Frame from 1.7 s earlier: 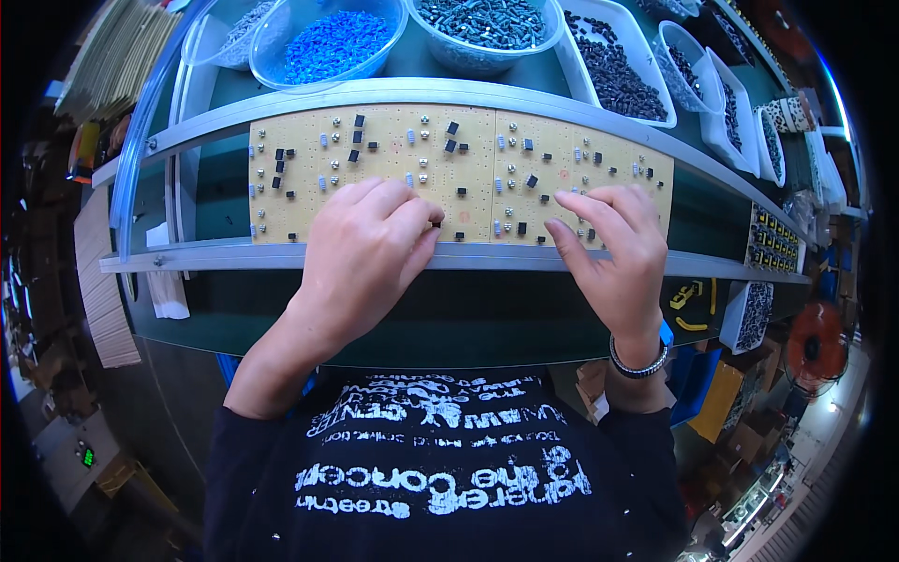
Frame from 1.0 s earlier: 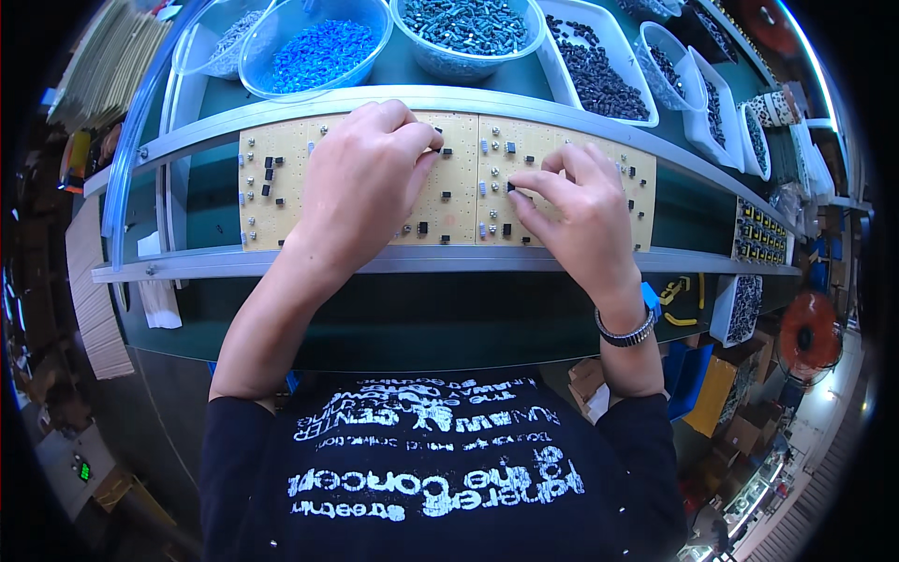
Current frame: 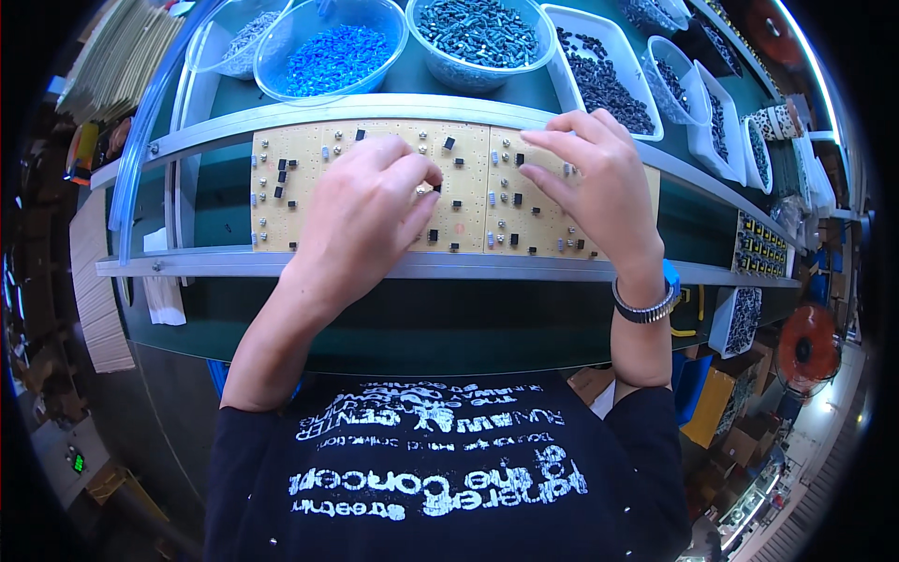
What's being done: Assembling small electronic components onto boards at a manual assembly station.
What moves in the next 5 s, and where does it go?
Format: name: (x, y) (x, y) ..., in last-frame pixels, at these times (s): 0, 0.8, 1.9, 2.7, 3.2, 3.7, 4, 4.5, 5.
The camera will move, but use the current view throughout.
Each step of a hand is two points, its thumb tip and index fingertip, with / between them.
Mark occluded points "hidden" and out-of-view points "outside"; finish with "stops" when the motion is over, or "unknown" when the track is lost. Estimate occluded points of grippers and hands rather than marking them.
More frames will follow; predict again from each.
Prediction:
tan circuit board panel: (368, 187) (375, 184) (454, 178) stops
tan circuit board panel: (583, 197) (588, 197) (640, 207) stops
left hand: (425, 194)/(427, 180) (323, 198)/(313, 169) (350, 202)/(350, 191) (350, 207)/(352, 191) (352, 248)/(352, 234) (354, 234)/(353, 217) (374, 178)/(370, 167) (373, 176)/(371, 167) (359, 185)/(357, 172)
right hand: (531, 165)/(537, 147) (463, 151)/(467, 139) (469, 185)/(476, 171) (464, 247)/(465, 233) (467, 247)/(465, 238) (481, 170)/(490, 154) (466, 177)/(479, 167) (469, 201)/(473, 189) (463, 203)/(461, 185)

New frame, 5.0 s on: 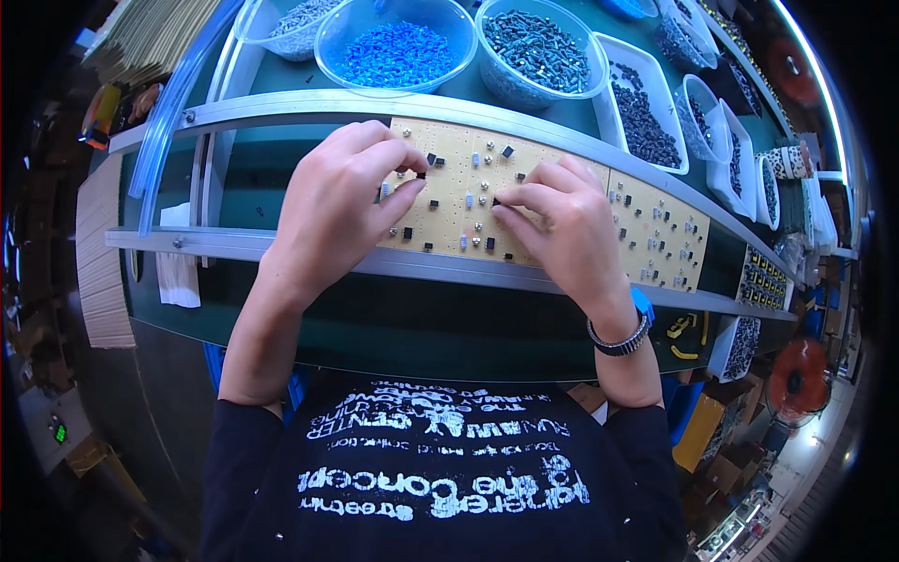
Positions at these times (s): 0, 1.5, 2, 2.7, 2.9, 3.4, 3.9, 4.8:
clear plastic bowl of blue components: (396, 48) (396, 48) (396, 48) (384, 23) (369, 23) (409, 354) (437, 310) (447, 312)
left hand: (409, 184)/(409, 171) (412, 152)/(411, 139) (382, 109)/(368, 95) (322, 39)/(332, 20) (286, 54)/(307, 17) (373, 325)/(390, 291) (403, 316)/(421, 298) (392, 319)/(420, 306)
right hand: (506, 214)/(507, 196) (514, 173)/(524, 163) (516, 125)/(529, 110) (589, 224)/(595, 212) (594, 249)/(600, 240) (463, 379)/(473, 349) (400, 283)/(398, 271) (411, 273)/(413, 266)

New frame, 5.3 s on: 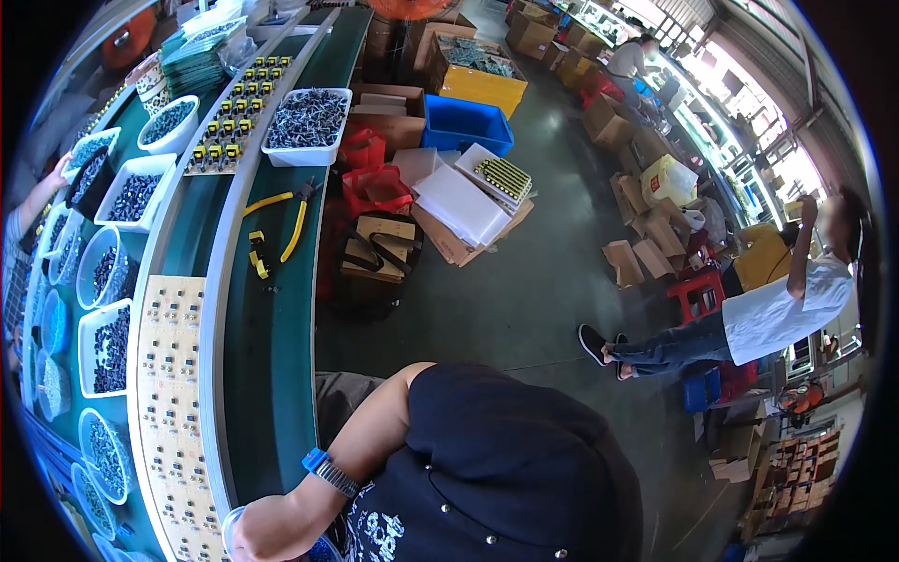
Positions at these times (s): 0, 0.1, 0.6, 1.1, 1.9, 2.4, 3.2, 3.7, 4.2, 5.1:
clear plastic bowl of blue components: (281, 548) (281, 548) (285, 545) (294, 533) stops
left hand: outside/(295, 546) outside/(294, 551) (291, 559)/(282, 548) outside (165, 524)/(160, 529) (210, 550)/(196, 557) (301, 532)/(288, 525) (305, 531)/(292, 518) (279, 534)/(268, 532) (163, 514)/(153, 516)
right hand: (255, 553)/(251, 548) (256, 552)/(253, 549) (253, 555)/(252, 553) (274, 547)/(263, 552) (279, 555)/(269, 557) (246, 525)/(235, 530) (160, 503)/(144, 519) (168, 518)/(161, 534) (165, 512)/(159, 525) (308, 539)/(301, 540)

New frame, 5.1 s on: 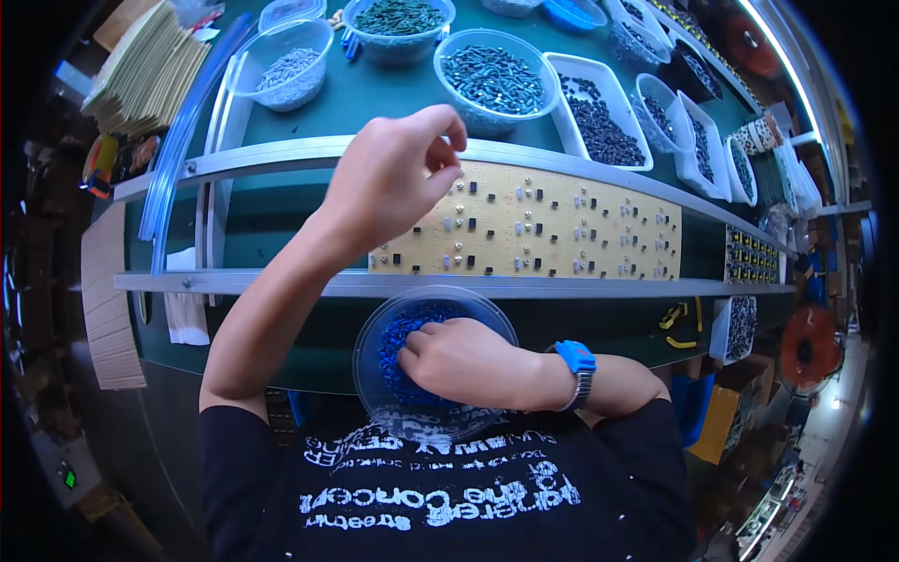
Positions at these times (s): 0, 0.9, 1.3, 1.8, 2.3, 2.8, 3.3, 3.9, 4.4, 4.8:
left hand: (451, 169)/(449, 149) (472, 158)/(458, 128) (441, 375)/(439, 366) (419, 357)/(423, 354) (531, 183)/(534, 172) (429, 353)/(444, 350) (522, 155)/(521, 141) (526, 164)/(517, 143) (464, 369)/(463, 361) (463, 371)/(469, 364)
right hand: (427, 370)/(423, 359) (422, 355)/(420, 342) (510, 163)/(506, 157) (499, 251)/(495, 236) (466, 371)/(463, 363) (473, 376)/(478, 373) (464, 354)/(461, 345) (472, 356)/(466, 342) (550, 170)/(555, 165) (553, 168)/(556, 163)

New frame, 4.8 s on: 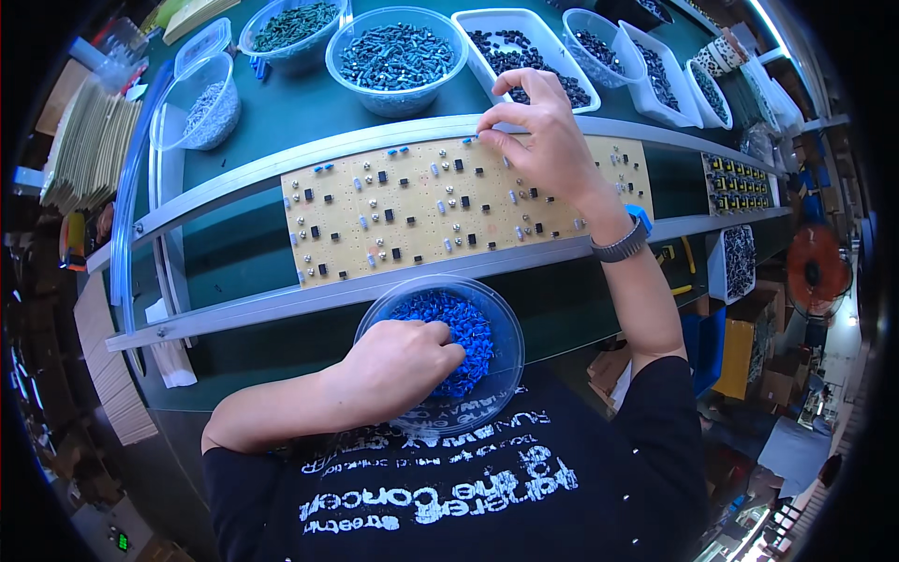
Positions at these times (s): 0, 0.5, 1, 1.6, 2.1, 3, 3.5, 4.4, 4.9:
left hand: (433, 367)/(438, 359) (448, 350)/(464, 341) (425, 262)/(424, 247) (460, 169)/(457, 150) (444, 186)/(431, 161) (425, 344)/(423, 342) (386, 184)/(390, 163) (367, 287)/(344, 256) (419, 375)/(420, 365)
right hand: (489, 134)/(490, 128) (487, 134)/(487, 129) (493, 174)/(488, 162) (417, 371)/(410, 361) (445, 330)/(433, 319) (495, 263)/(495, 251) (419, 361)/(412, 351) (452, 366)/(432, 363) (437, 181)/(423, 162)

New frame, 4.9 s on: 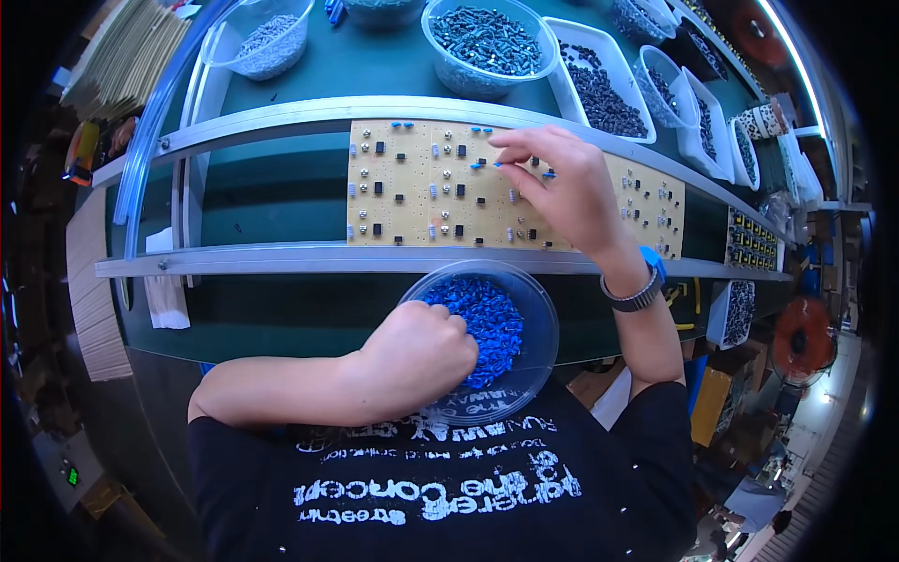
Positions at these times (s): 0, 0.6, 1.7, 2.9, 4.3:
left hand: (442, 360)/(445, 350) (381, 261)/(399, 249) (385, 175)/(362, 152) (418, 357)/(419, 350) (379, 199)/(367, 183)
right hand: (507, 170)/(499, 147) (493, 232)/(488, 214) (445, 343)/(426, 333) (422, 161)/(399, 138) (394, 368)/(391, 355)

